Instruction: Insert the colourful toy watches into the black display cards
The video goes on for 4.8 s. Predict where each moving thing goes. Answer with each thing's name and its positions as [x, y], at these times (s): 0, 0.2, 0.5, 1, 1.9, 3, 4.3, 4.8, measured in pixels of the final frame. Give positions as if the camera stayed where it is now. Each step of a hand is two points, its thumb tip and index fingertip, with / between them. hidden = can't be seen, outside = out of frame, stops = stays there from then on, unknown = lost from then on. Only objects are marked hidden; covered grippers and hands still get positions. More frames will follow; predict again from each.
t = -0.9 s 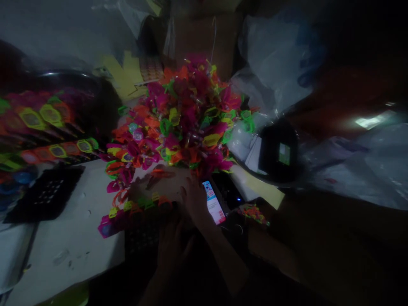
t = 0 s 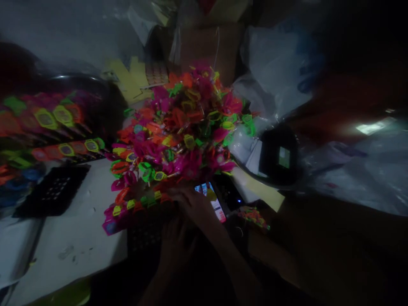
black display card with a row of watches: [152, 230] [151, 231] [151, 231] [151, 231] [141, 238] [136, 239] stops
yellow toy watch: hidden [211, 198] [207, 199] [200, 202] [186, 208] [183, 250] [174, 204] [162, 208]
left hand: [192, 235]/[189, 218] [202, 226]/[204, 212] [195, 207]/[198, 196] [190, 209]/[193, 195] [181, 214]/[182, 203] [183, 258]/[177, 245] [164, 259]/[160, 242] [163, 258]/[158, 241]
right hand: [180, 197]/[173, 190] [218, 203]/[214, 197] [207, 201]/[205, 191] [194, 208]/[187, 202] [181, 193]/[173, 191] [202, 245]/[193, 233] [168, 216]/[167, 207] [167, 218]/[157, 209]

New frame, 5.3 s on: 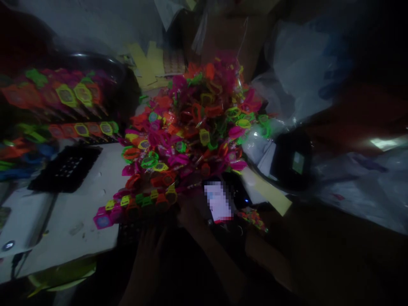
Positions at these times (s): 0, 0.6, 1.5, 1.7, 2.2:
pink toy watch: hidden hidden [193, 209] [189, 248] [142, 262]
left hand: [169, 245]/[166, 231] [168, 246]/[165, 230] [168, 245]/[165, 229] [169, 248]/[173, 228] [145, 259]/[147, 249]
right hand: [173, 207]/[168, 197] [182, 201]/[183, 191] [184, 208]/[184, 207] [187, 248]/[190, 255] [167, 253]/[163, 266]

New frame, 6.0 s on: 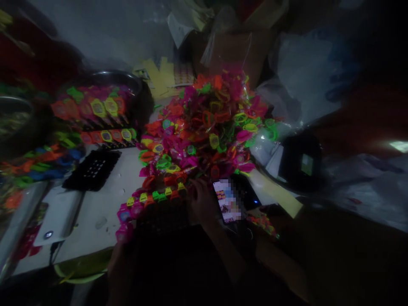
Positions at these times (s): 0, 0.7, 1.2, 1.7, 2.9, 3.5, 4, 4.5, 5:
black display card with a row of watches: [162, 216] [166, 217] [165, 220] [163, 218] [162, 219] [158, 222] [159, 221] [159, 221] [170, 222]
pink toy watch: [124, 233] [132, 234] [129, 239] hidden [124, 239] [124, 230] [123, 234] [125, 231] [144, 238]
pink toy watch: hidden [201, 204] [174, 227] [199, 195] hidden hidden hidden [199, 198] [173, 254]
left hand: [135, 237]/[127, 234] [142, 241]/[138, 235] [138, 243]/[138, 243] [157, 226]/[155, 220] [139, 235]/[136, 232] [135, 239]/[133, 232] [135, 231]/[134, 225] [134, 228]/[131, 223] [163, 265]/[148, 243]
right hand: [194, 191]/[189, 181] [194, 211]/[192, 206] [169, 228]/[167, 226] [192, 193]/[188, 189] unknown

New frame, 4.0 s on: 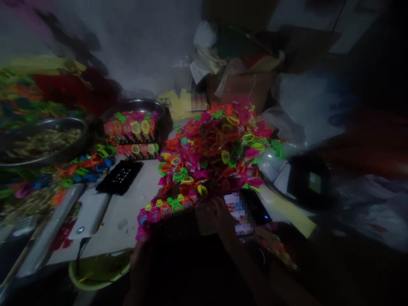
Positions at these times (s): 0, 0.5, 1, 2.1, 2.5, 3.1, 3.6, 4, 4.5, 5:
black display card with a row of watches: [173, 228] [174, 227] [184, 228] [180, 224] [180, 224] [180, 224] [180, 224] [179, 224] stops
pink toy watch: [143, 235] [146, 231] [163, 239] [155, 222] [155, 222] [155, 222] [155, 222] [154, 221] stops
pink toy watch: hidden [213, 206] [190, 253] [137, 238] [140, 234] [142, 230] stops
left hand: [154, 232]/[152, 228] [154, 229]/[151, 225] [178, 267]/[165, 245] [151, 240]/[148, 238] unknown
right hand: [214, 209]/[209, 200] [211, 218]/[207, 210] [187, 256]/[186, 243] [226, 230]/[223, 218] [229, 231]/[227, 221] [237, 228]/[236, 215] [231, 223]/[231, 211] [219, 224]/[217, 213] [160, 228]/[155, 220] [159, 227]/[156, 220]

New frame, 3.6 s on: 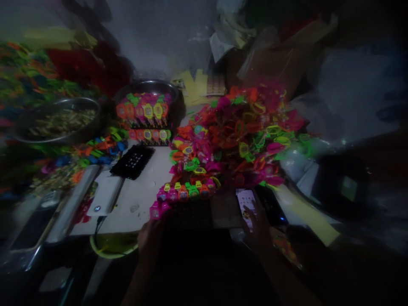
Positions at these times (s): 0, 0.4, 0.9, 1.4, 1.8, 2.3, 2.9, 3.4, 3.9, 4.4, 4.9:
right hand: [242, 219]/[244, 207] [230, 219]/[228, 207] [170, 215]/[165, 207] [169, 214]/[166, 207] [168, 214]/[166, 206] [199, 214]/[195, 208] [242, 202]/[244, 189] [242, 204]/[241, 194] [228, 196]/[221, 185] [238, 189]/[231, 183] [238, 230]/[232, 226]

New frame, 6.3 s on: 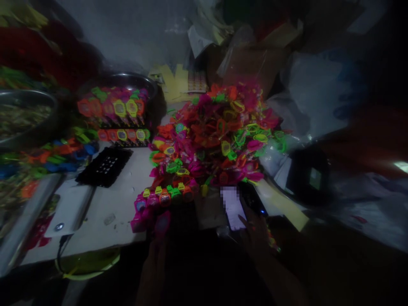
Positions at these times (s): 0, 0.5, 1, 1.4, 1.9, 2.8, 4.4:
pink toy watch: [162, 224] [165, 226] [171, 226] [150, 232] [142, 235] [176, 242] [165, 225]
left hand: [156, 241]/[164, 242] [163, 250]/[160, 239] [164, 247]/[165, 239] [162, 247]/[160, 239] [153, 242]/[149, 237] [163, 252]/[167, 242] [151, 227]/[151, 225]
right hand: [241, 229]/[238, 218] [242, 231]/[239, 221] [243, 232]/[240, 222] [236, 227]/[234, 215] [237, 226]/[238, 213] [167, 254]/[166, 232] [163, 232]/[156, 221]

